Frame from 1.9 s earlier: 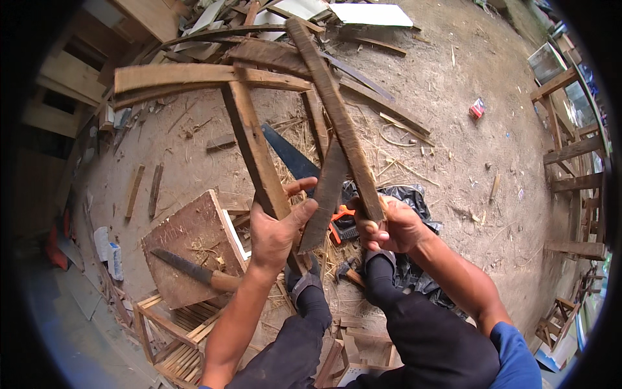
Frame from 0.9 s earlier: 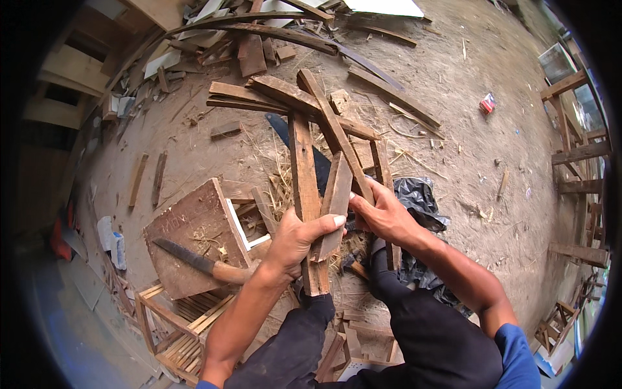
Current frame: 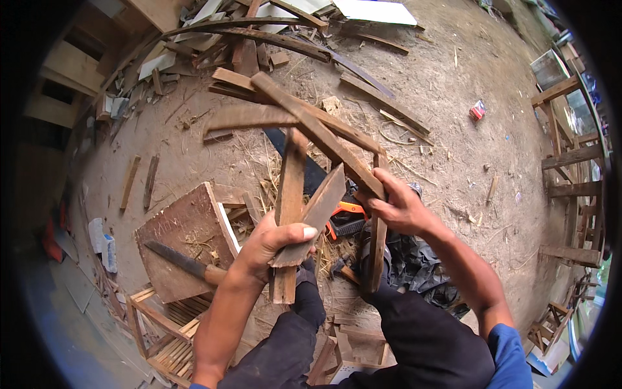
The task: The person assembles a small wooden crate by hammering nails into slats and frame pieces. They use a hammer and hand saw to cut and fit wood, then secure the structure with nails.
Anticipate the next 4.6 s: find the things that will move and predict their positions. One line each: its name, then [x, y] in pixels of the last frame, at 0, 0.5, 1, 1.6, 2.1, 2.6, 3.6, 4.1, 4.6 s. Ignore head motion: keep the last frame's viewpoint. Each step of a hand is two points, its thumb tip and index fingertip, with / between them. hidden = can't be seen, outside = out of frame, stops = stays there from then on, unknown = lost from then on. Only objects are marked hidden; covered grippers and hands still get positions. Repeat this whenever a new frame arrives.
long wooden stick with nails: [319, 134] [421, 85] [362, 128] [340, 184] [360, 151] [373, 166] [139, 371] [140, 383] [153, 373]
joined wooden frame section: [293, 170] [206, 114] [215, 75] stops
short flat slat with pointed end: [313, 216] [236, 165] [248, 139] [263, 112] stops
short brown wooden crosspiece: [251, 118] [278, 106] [303, 96] [303, 185] [297, 146] [214, 46] hidden hidden hidden
left hand: [309, 232]/[315, 218] [240, 171]/[248, 158] [294, 132]/[274, 93] [313, 197]/[295, 182] [307, 146]/[293, 162] [256, 84]/[208, 58] unknown
right hand: [366, 201]/[366, 190] [419, 153]/[417, 164] [385, 194]/[388, 183] [362, 229]/[368, 216] [346, 191]/[351, 190] [378, 213]/[379, 205] [314, 269]/[311, 240] [360, 268]/[361, 252] [357, 269]/[362, 264]

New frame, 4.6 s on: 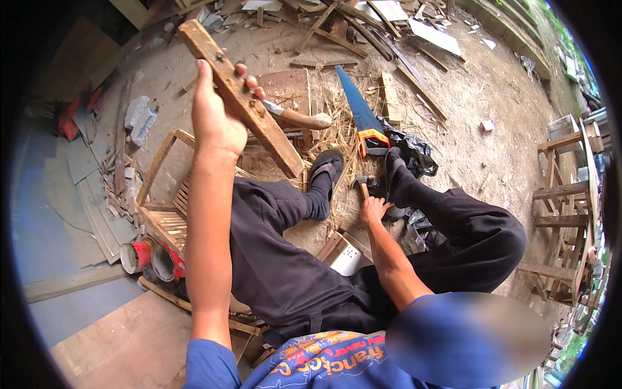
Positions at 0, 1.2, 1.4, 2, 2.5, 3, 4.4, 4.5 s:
long wooden stick with nails: [243, 99] [358, 75] [350, 73] [346, 76] [343, 66] [294, 46] [326, 51] [297, 35]
claw hammer with wooden handle: [366, 195] [417, 180] [408, 179] [422, 200] [410, 191] [489, 105] [442, 125] [491, 105]
left hand: [201, 63]/[229, 54] [361, 75]/[366, 65] [347, 73]/[341, 75] [331, 78]/[310, 83] [326, 79]/[310, 74] [274, 45]/[286, 87] [288, 45]/[301, 89] [270, 43]/[294, 83]
right hand: [366, 202]/[370, 201] [419, 158]/[405, 170] [411, 161]/[389, 169] [420, 175]/[397, 187] [405, 181]/[381, 175] [459, 94]/[446, 74] [417, 130]/[408, 111] [442, 105]/[436, 81]

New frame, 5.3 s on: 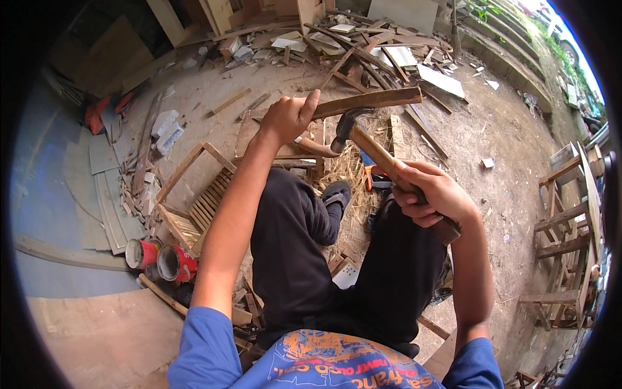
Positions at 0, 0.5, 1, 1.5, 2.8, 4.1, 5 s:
long wooden stick with nails: [340, 105] [336, 105] [328, 78] [348, 78] [344, 81] [347, 82] [366, 140]
claw hammer with wooden handle: [389, 165] [389, 162] [417, 136] [366, 178] [372, 168] [374, 168] [369, 192]
left hand: [318, 93]/[305, 116] [314, 93]/[303, 116] [306, 73]/[314, 114] [318, 79]/[322, 105] [349, 113]/[346, 111] [321, 88]/[332, 110] [345, 132]/[336, 130]
right hand: [400, 162]/[378, 172] [403, 161]/[382, 170] [412, 141]/[398, 135] [368, 179]/[361, 191] [373, 172]/[370, 182] [374, 171]/[370, 183] [373, 190]/[359, 200]

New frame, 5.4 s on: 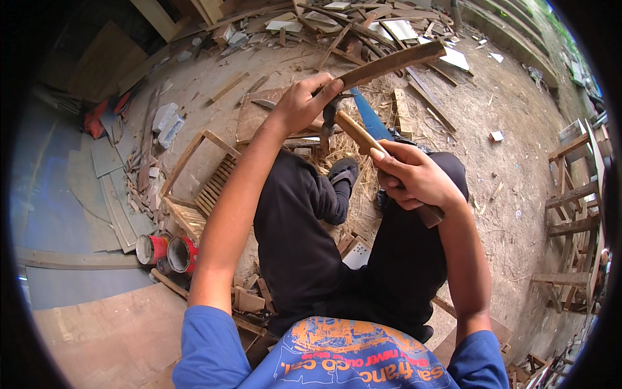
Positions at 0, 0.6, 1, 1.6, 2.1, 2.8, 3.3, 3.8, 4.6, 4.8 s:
long wooden stick with nails: [362, 74] [370, 86] [273, 63] [230, 60] [206, 84] [201, 132] [184, 128] [213, 131] [231, 129] [234, 125]
claw hammer with wooden handle: [372, 149] [367, 162] [374, 149] [394, 140] [353, 132] [290, 117] [286, 122] [288, 115] [301, 104] [295, 111]
left hand: [343, 85]/[334, 88] [383, 93]/[370, 92] [221, 40]/[264, 44] [181, 37]/[208, 35] [153, 83]/[176, 78] [177, 122]/[185, 125] [183, 110]/[177, 119] [190, 123]/[197, 121] [212, 108]/[230, 109] [238, 102]/[249, 105]
right hand: [376, 153]/[371, 165] [364, 175]/[362, 173] [370, 170]/[366, 159] [380, 150]/[384, 161] [330, 145]/[334, 149] [267, 114]/[273, 123] [269, 122]/[278, 135] [269, 111]/[280, 125] [286, 110]/[294, 121] [289, 116]/[296, 118]

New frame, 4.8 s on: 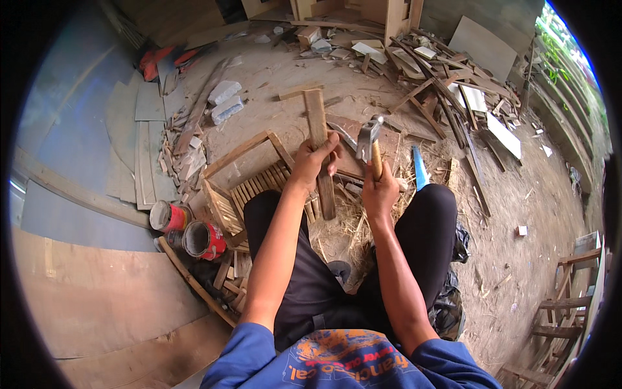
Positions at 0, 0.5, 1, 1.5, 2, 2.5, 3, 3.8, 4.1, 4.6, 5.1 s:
long wooden stick with nails: [320, 154] [319, 155] [317, 151] [320, 151] [331, 163] [335, 151] [344, 168] [351, 130] [345, 132] [338, 133] [344, 138]
claw hammer with wooden handle: [376, 160] [369, 171] [422, 172] [449, 164] [425, 249] hidden hidden hidden hidden hidden hidden
left hand: [334, 134]/[340, 139] [343, 154]/[345, 149] [331, 135]/[336, 143] [312, 126]/[331, 129] [346, 152]/[337, 143] [349, 148]/[346, 137] [344, 150]/[350, 149] [288, 129]/[290, 129] [281, 126]/[281, 138] [284, 132]/[285, 131] [272, 167]/[269, 171]
right hand: [370, 164]/[374, 167] [369, 178]/[373, 169] [410, 152]/[389, 173] [474, 161]/[434, 154] [421, 253]/[425, 260] [450, 181]/[449, 185] [377, 134]/[374, 131] [423, 132]/[417, 134] [416, 127]/[410, 135] [406, 132]/[406, 127] [391, 121]/[395, 123]

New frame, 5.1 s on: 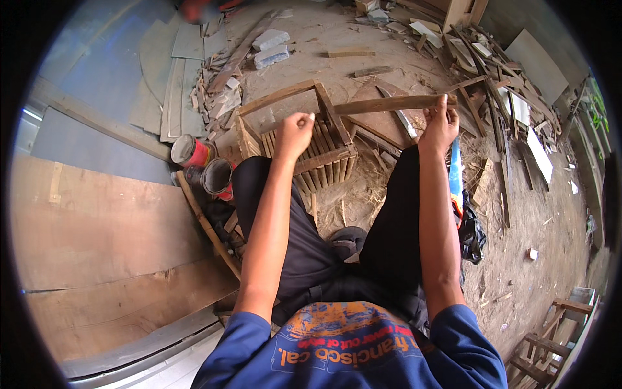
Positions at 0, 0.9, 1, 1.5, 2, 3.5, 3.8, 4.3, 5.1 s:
long wooden stick with nails: [394, 103] [378, 209] [369, 205] stops
claw hammer with wooden handle: hidden hidden hidden hidden hidden [540, 253] [456, 223] [388, 225] [392, 188]
left hand: [314, 115]/[309, 119] [335, 117]/[331, 128] [327, 115]/[319, 126] [339, 119]/[333, 135] [336, 118]/[328, 133] [332, 111]/[323, 122] [335, 107]/[325, 124] [341, 110]/[331, 128] [342, 112]/[340, 132]
right hand: [444, 98]/[446, 102] [374, 190]/[382, 180] [376, 168]/[384, 159] [404, 193]/[406, 203] [421, 185]/[420, 194] [524, 251]/[507, 255] [446, 197]/[430, 220] [407, 221]/[408, 220] [407, 170]/[411, 166]

